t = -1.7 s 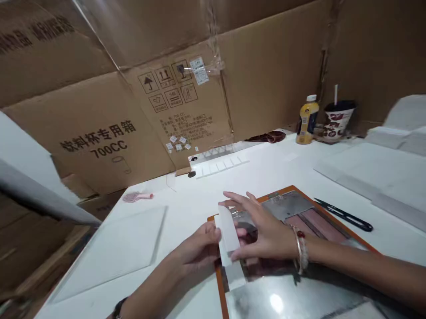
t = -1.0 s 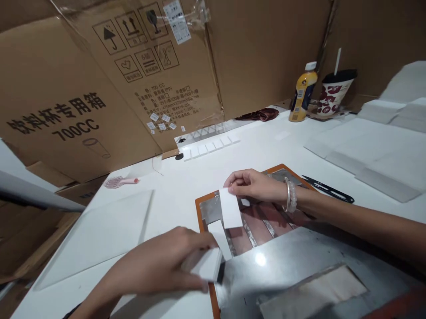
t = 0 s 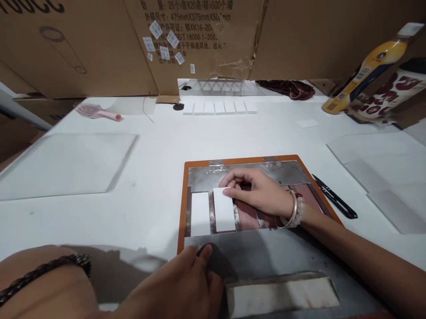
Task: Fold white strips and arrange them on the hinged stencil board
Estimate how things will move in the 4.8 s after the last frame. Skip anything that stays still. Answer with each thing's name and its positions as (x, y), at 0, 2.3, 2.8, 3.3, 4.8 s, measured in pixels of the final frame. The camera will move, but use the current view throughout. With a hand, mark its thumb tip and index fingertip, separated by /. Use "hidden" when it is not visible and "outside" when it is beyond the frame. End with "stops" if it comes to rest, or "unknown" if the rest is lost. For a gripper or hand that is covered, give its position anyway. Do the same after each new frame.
left hand: (201, 284)/(208, 278) (205, 287)/(224, 265) unknown
right hand: (223, 193)/(222, 191) (225, 202)/(222, 203) (219, 223)/(221, 215) (231, 209)/(230, 218) (254, 167)/(251, 169)

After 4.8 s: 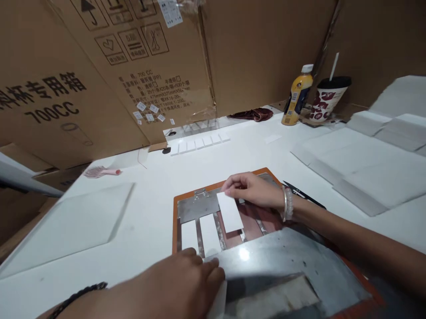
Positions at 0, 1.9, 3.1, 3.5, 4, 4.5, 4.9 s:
stack of white strips: (218, 301) (210, 240) (220, 189) (218, 184) stops
white strip: (230, 212) hidden (229, 227) stops
white strip: hidden hidden (226, 182) (223, 174) stops
left hand: (210, 291)/(215, 293) (210, 275)/(235, 243) (224, 176)/(231, 181) (220, 171)/(228, 173) stops
right hand: (225, 191)/(225, 193) (230, 238)/(235, 238) (226, 201)/(225, 167) (227, 187)/(219, 174) (233, 182)/(228, 177) (232, 182)/(229, 180) (233, 183)/(231, 182)

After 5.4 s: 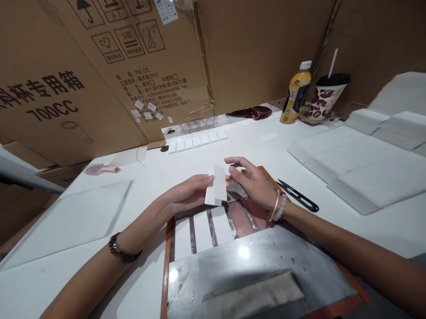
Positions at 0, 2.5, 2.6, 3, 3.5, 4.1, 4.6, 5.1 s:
stack of white strips: (212, 192) hidden hidden (244, 281) (237, 238) (232, 211) (231, 201) (184, 244)
white strip: (220, 183) (242, 216) (241, 216) (238, 216) (242, 221) stops
right hand: (227, 171)/(225, 166) (237, 202)/(235, 200) (237, 203)/(236, 201) (242, 223)/(256, 228) (257, 157)/(267, 175) (255, 161)/(270, 172) (251, 163)/(260, 174) (310, 154)/(286, 185)

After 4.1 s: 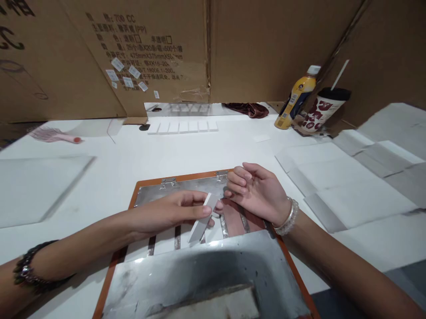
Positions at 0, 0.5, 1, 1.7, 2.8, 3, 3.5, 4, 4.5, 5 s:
hinged metal stencil board with orange frame: (203, 244) (203, 244) (203, 244) (191, 254) (179, 252) stops
stack of white strips: (202, 219) (203, 206) (132, 255) outside (119, 307) (150, 282) (192, 242) (201, 226) (201, 233) (194, 226)
left hand: (217, 211)/(223, 217) (211, 195)/(222, 193) (126, 246)/(156, 221) outside/(150, 290) outside/(153, 256) (139, 289)/(172, 242) (194, 231)/(209, 222) (199, 217)/(214, 214) (196, 225)/(217, 223) (193, 208)/(212, 204)
right hand: (240, 164)/(253, 180) (236, 166)/(243, 181) (303, 171)/(268, 200) (279, 230)/(264, 200) outside outside (215, 178)/(220, 182) (203, 208)/(207, 203) (204, 208)/(211, 208) (195, 254)/(196, 172)

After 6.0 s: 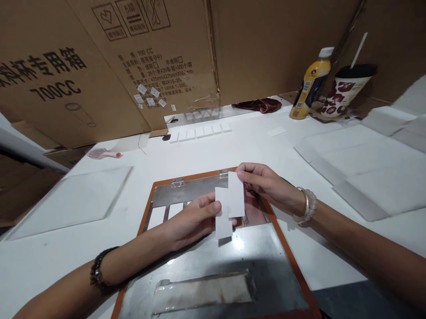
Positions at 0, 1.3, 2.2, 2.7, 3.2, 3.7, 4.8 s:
stack of white strips: (223, 215) hidden (231, 267) (225, 260) (207, 190) (245, 180) (253, 203)
white strip: (236, 194) (234, 210) stops
right hand: (235, 174)/(240, 182) (231, 195)/(230, 195) (233, 197)/(229, 195) (228, 212)/(240, 219) (230, 186)/(228, 194) (246, 168)/(251, 174) (249, 186)/(247, 187)

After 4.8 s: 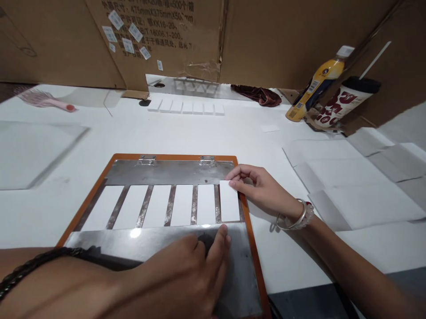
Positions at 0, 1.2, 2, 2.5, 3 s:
left hand: outside/(223, 253) (235, 315)/(227, 249) (236, 317)/(221, 257) outside/(229, 249) outside/(129, 280)
right hand: (230, 183)/(227, 183) (230, 190)/(225, 187) (224, 202)/(227, 208) (230, 220)/(225, 227) outside/(182, 288)

